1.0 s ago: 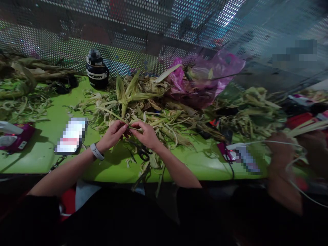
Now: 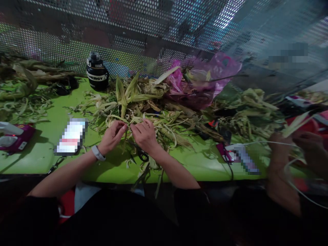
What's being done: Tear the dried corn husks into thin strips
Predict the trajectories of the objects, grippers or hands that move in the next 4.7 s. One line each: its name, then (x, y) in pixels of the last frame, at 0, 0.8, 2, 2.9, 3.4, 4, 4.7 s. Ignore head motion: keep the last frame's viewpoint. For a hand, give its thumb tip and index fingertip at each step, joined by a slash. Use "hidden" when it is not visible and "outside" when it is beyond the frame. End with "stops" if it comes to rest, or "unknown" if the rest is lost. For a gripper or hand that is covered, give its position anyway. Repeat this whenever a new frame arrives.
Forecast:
pale green corn husk strips: (128, 124) (131, 129) (126, 131) (133, 118) (127, 121) (122, 121) (123, 123)
left hand: (125, 128)/(126, 127) (130, 136)/(134, 135) (126, 131)/(130, 123) (124, 125)/(124, 117) (127, 128)/(131, 127) (121, 122)/(123, 119) (122, 121)/(122, 123)
right hand: (133, 130)/(130, 126) (132, 128)/(134, 129) (129, 133)/(127, 134) (133, 125)/(130, 122) (131, 128)/(127, 125) (127, 132)/(123, 123) (129, 131)/(128, 131)

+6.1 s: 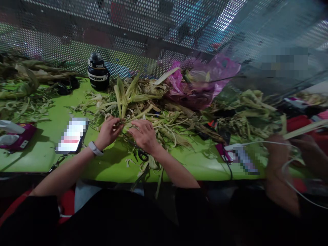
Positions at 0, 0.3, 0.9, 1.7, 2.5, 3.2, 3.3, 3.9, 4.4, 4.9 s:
pale green corn husk strips: (126, 123) (131, 123) (133, 123) (126, 118) (131, 129) (127, 126) (127, 126) (126, 129) (128, 130) (126, 125)
left hand: (123, 126)/(124, 125) (128, 131)/(131, 128) (130, 132)/(131, 123) (123, 121)/(120, 118) (128, 130)/(127, 130) (121, 122)/(120, 122) (122, 123)/(120, 123) (127, 130)/(127, 129) (126, 128)/(125, 128) (127, 128)/(121, 124)
right hand: (130, 132)/(127, 131) (136, 126)/(134, 126) (134, 125)/(134, 125) unknown

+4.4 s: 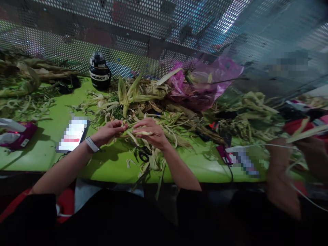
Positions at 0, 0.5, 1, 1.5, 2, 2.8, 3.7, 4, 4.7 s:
pale green corn husk strips: (129, 131) (128, 125) (128, 125) (130, 126) (134, 136) (137, 146) (132, 132) (130, 124) (126, 126)
left hand: (127, 128)/(126, 128) (128, 128)/(122, 124) (127, 126)/(121, 123) (131, 133)/(129, 131) (135, 141)/(134, 139) (138, 148)/(138, 155) (137, 137)/(133, 140) (132, 129)/(131, 134) (129, 126)/(125, 127)
right hand: (137, 136)/(133, 134) (132, 131)/(130, 125) (133, 130)/(131, 130) (133, 129)/(135, 125) (132, 130)/(133, 131) (139, 121)/(137, 124) (137, 122)/(137, 126) (136, 125)/(138, 131) (131, 134)/(132, 135)

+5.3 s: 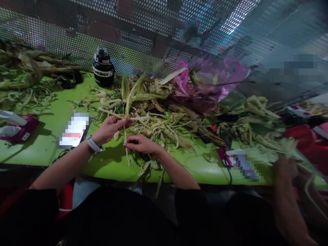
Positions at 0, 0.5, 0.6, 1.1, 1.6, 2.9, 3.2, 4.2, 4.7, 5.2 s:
pale green corn husk strips: (126, 126) (131, 132) (132, 134) (136, 145) (132, 129) (129, 124) (134, 122) (134, 122) (133, 126) (133, 133)
left hand: (130, 120)/(132, 121) (133, 131)/(135, 135) (135, 136)/(137, 142) (141, 145)/(132, 154) (134, 127)/(133, 133) (130, 121)/(131, 123) (133, 126)/(135, 121) (132, 129)/(132, 132) (132, 129)/(134, 127) (137, 133)/(135, 140)
right hand: (125, 146)/(129, 149) (144, 132)/(139, 133) (146, 125)/(142, 127) (133, 125)/(131, 127) (140, 126)/(135, 124) (134, 131)/(138, 137) (134, 127)/(135, 126) (138, 126)/(135, 120) (137, 130)/(136, 127) (138, 128)/(139, 127)

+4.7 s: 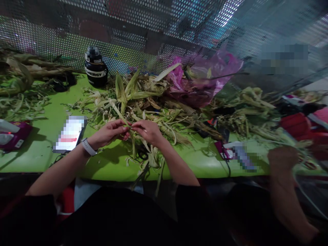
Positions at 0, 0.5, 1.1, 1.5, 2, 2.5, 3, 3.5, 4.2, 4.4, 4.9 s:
pale green corn husk strips: (128, 126) (129, 133) (125, 122) (125, 122) (125, 124) (130, 131) (130, 131) (132, 137) (132, 136) (133, 136) (128, 121)
left hand: (128, 129)/(130, 127) (133, 133)/(131, 140) (127, 124)/(129, 125) (128, 123)/(127, 126) (124, 122)/(129, 127) (131, 132)/(132, 138) (125, 131)/(131, 129) (128, 140)/(135, 140) (126, 137)/(133, 137) (124, 139)/(133, 137) (123, 122)/(125, 117)
right hand: (132, 130)/(131, 127) (134, 128)/(135, 127) (133, 128)/(131, 128) (128, 134)/(129, 139) (137, 121)/(135, 130) (138, 120)/(136, 123) (140, 127)/(137, 122) (131, 128)/(133, 128) (138, 123)/(139, 125) (138, 124)/(139, 126) (137, 121)/(131, 126)

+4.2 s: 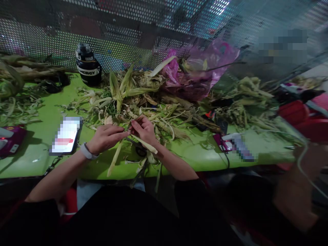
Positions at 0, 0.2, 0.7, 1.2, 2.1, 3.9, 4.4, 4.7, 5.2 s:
pale green corn husk strips: (128, 135) (129, 135) (123, 120) (117, 120) (121, 125) (119, 127) (123, 126) stops
left hand: (122, 137)/(129, 135) (120, 138)/(129, 136) (118, 121)/(120, 116) (119, 122)/(119, 116) (123, 132)/(124, 129) (120, 131)/(117, 126) (122, 131)/(121, 123) (119, 123)/(98, 98) (122, 124)/(122, 126)
right hand: (133, 122)/(135, 123) (133, 122)/(135, 124) (132, 119)/(127, 125) (123, 129)/(123, 136) (129, 127)/(131, 126) (126, 131)/(127, 130) (125, 129)/(126, 129) (131, 128)/(131, 127) (128, 130)/(129, 129)

